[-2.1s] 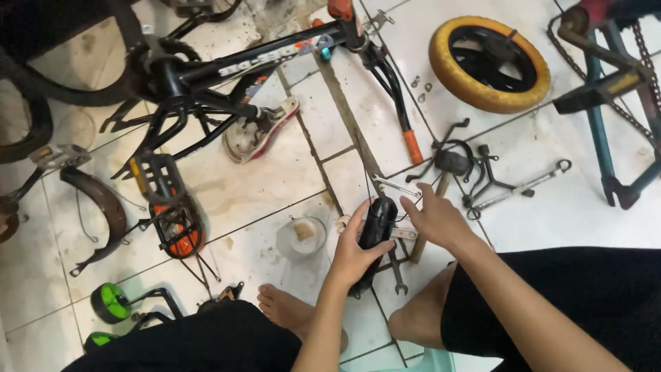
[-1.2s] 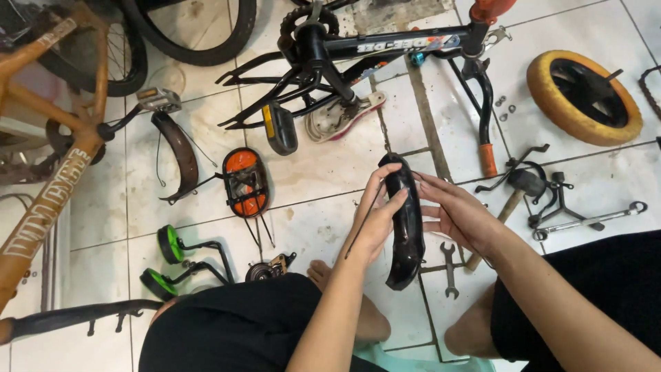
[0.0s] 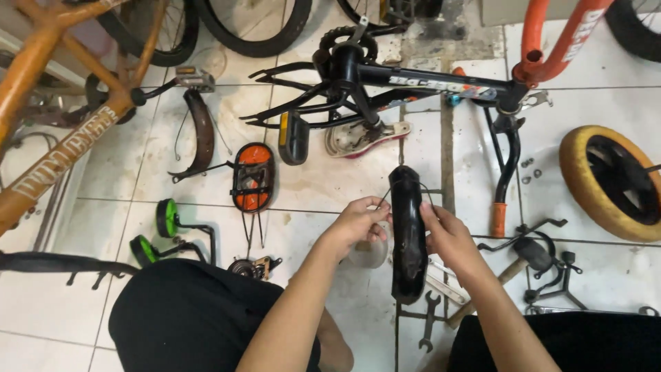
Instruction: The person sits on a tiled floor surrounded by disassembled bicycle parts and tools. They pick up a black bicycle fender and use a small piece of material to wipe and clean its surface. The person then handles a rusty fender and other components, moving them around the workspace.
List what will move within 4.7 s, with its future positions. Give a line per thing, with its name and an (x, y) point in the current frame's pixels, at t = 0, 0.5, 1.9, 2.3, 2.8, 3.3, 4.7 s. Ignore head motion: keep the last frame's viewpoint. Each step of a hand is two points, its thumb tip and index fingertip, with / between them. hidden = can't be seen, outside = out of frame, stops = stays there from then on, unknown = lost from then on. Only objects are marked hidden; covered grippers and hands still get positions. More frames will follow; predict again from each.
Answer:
black bicycle fender with wire stays: (408, 234) (407, 214) (518, 256) (495, 261) (482, 267) (482, 262) (485, 255)
left hand: (387, 208)/(388, 210) (381, 200)/(386, 200) (507, 303)/(484, 254) (478, 283)/(475, 268) (472, 273)/(463, 269) (479, 280)/(456, 273) (476, 271)/(470, 263)
right hand: (422, 204)/(428, 213) (402, 239)/(429, 198) (529, 250)/(500, 239) (505, 256)/(482, 257) (473, 274)/(463, 275) (503, 261)/(472, 267) (492, 264)/(473, 265)

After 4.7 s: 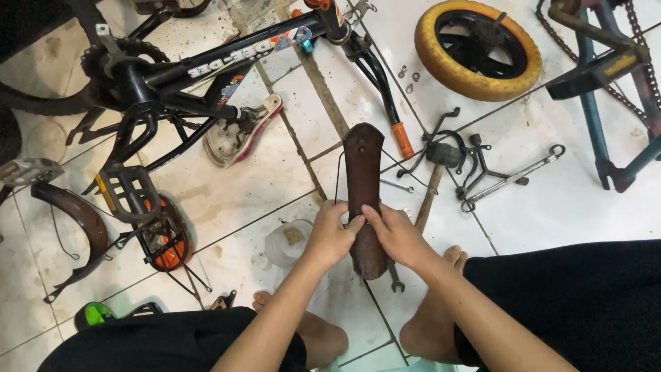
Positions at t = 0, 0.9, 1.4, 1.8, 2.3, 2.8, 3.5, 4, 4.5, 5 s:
black bicycle fender with wire stays: (364, 198) (333, 198) (334, 193) (335, 197) (342, 201) (343, 202) (344, 196) (327, 179) (326, 183) (331, 179)
left hand: (363, 219)/(359, 211) (353, 197)/(344, 191) (341, 201)/(348, 189) (340, 205)/(353, 193) (346, 207)/(358, 195) (348, 212)/(361, 200) (349, 207)/(363, 195) (339, 191)/(345, 166) (341, 194)/(342, 170) (351, 185)/(349, 169)
right hand: (366, 207)/(361, 213) (420, 195)/(406, 189) (464, 151)/(467, 141) (478, 149)/(481, 145) (512, 165)/(507, 164) (504, 163)/(495, 157) (504, 157)/(502, 152) (497, 156)/(495, 152) (481, 153)/(485, 146) (467, 161)/(486, 153)

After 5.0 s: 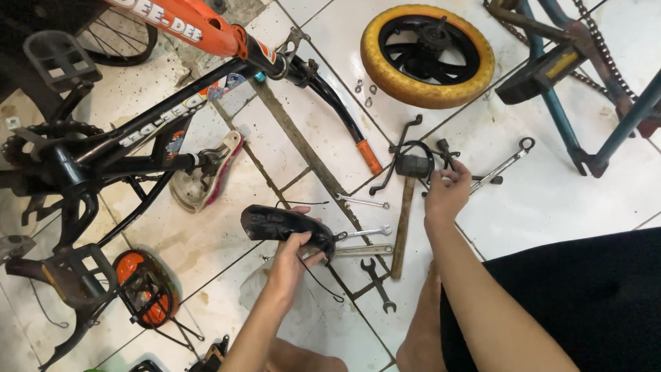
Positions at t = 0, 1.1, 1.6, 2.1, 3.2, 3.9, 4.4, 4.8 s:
rubber mallet with wooden handle: (408, 190) (405, 195) (403, 229) stops
long thin metal bolt: hidden hidden hidden hidden (451, 189) (442, 200) (423, 202) (418, 186)
black forked brake caliper arm: (436, 178) hidden (444, 185) (440, 186) (431, 204) (428, 210) (423, 213) (423, 213)
left hand: (310, 231)/(310, 211) (310, 231)/(307, 214) (312, 227)/(309, 212) (311, 227)/(307, 215) (317, 229)/(312, 211) (319, 234)/(315, 213) (315, 234)/(312, 214) (302, 229)/(297, 206)
right hand: (437, 173)/(454, 163) (390, 183)/(423, 159) (394, 217)/(420, 197) (433, 180)/(448, 175) (472, 180)/(459, 185) (453, 202)/(446, 195) (425, 201)/(423, 201) (426, 191)/(418, 181)

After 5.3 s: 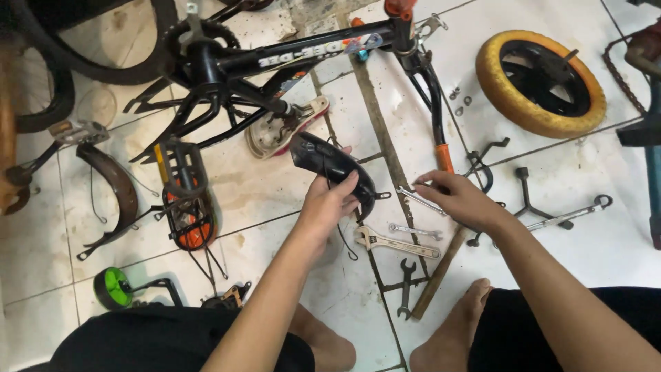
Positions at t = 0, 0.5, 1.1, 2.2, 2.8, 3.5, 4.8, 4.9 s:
black bicycle fender with wire stays: (337, 168) (270, 205) (279, 201) (246, 239) stops
long thin metal bolt: (418, 186) hidden hidden hidden (235, 248) (217, 318) (223, 325) (225, 324)
left hand: (356, 172)/(350, 151) (260, 199)/(268, 200) (126, 288)/(148, 284) (224, 309)/(212, 299) (220, 320)/(208, 308) (218, 360)/(203, 352) outside outside
right hand: (421, 190)/(420, 187) (288, 235)/(299, 202) (252, 216)/(277, 200) (229, 258)/(247, 231) (237, 251)/(234, 243) (223, 323)/(219, 319) (230, 330)/(223, 324) (231, 329)/(224, 323)

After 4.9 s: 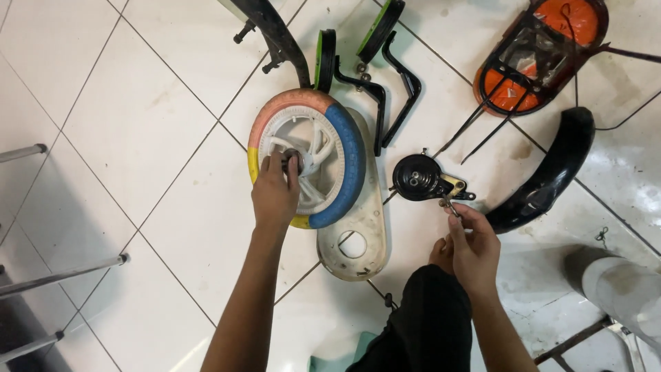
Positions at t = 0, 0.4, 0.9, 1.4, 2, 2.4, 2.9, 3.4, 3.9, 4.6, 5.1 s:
white wheel with multicolored tire: (304, 159) (295, 175) (275, 178) (285, 176) (295, 177) (303, 167) stops
long thin metal bolt: (452, 209) (452, 211) (449, 209) (449, 210) (452, 216) (456, 213) (447, 210) (448, 207) (470, 204) (576, 183) (639, 204)
left hand: (296, 159)/(288, 159) (266, 167)/(278, 188) (258, 163)/(272, 182) (263, 167)/(272, 187) (294, 173)/(278, 183) (401, 182)/(401, 166) (439, 205)/(438, 205) (445, 197)/(445, 202) (453, 203)/(453, 191) (474, 218)/(478, 204) (488, 286)/(489, 268)
right hand: (452, 219)/(452, 206) (452, 220)/(452, 208) (452, 218)/(453, 206) (450, 221)/(453, 208) (441, 224)/(454, 210) (445, 222)/(464, 207) (440, 220)/(453, 207) (445, 217)/(453, 211) (476, 209)/(473, 201) (568, 197)/(561, 188) (624, 226)/(642, 225)

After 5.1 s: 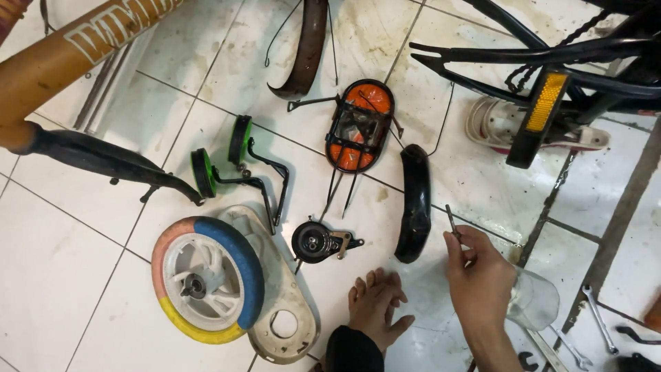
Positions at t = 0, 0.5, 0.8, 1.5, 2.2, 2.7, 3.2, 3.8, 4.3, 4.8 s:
long thin metal bolt: (451, 219) (602, 246) (614, 306) (637, 314) outside outside outside outside outside outside
dark open-ended wrench: (522, 371) (522, 371) (522, 371) (522, 371) (522, 371) outside outside outside stops
left hand: (408, 320)/(401, 303) (402, 313)/(416, 305) (406, 310)/(421, 304) (408, 308)/(426, 298) (480, 347)/(489, 342) outside outside outside/(619, 364) outside/(635, 344) outside/(657, 356)
right hand: (450, 239)/(461, 233) (593, 266)/(601, 261) (604, 317)/(607, 314) (650, 335)/(654, 334) outside outside outside outside outside outside

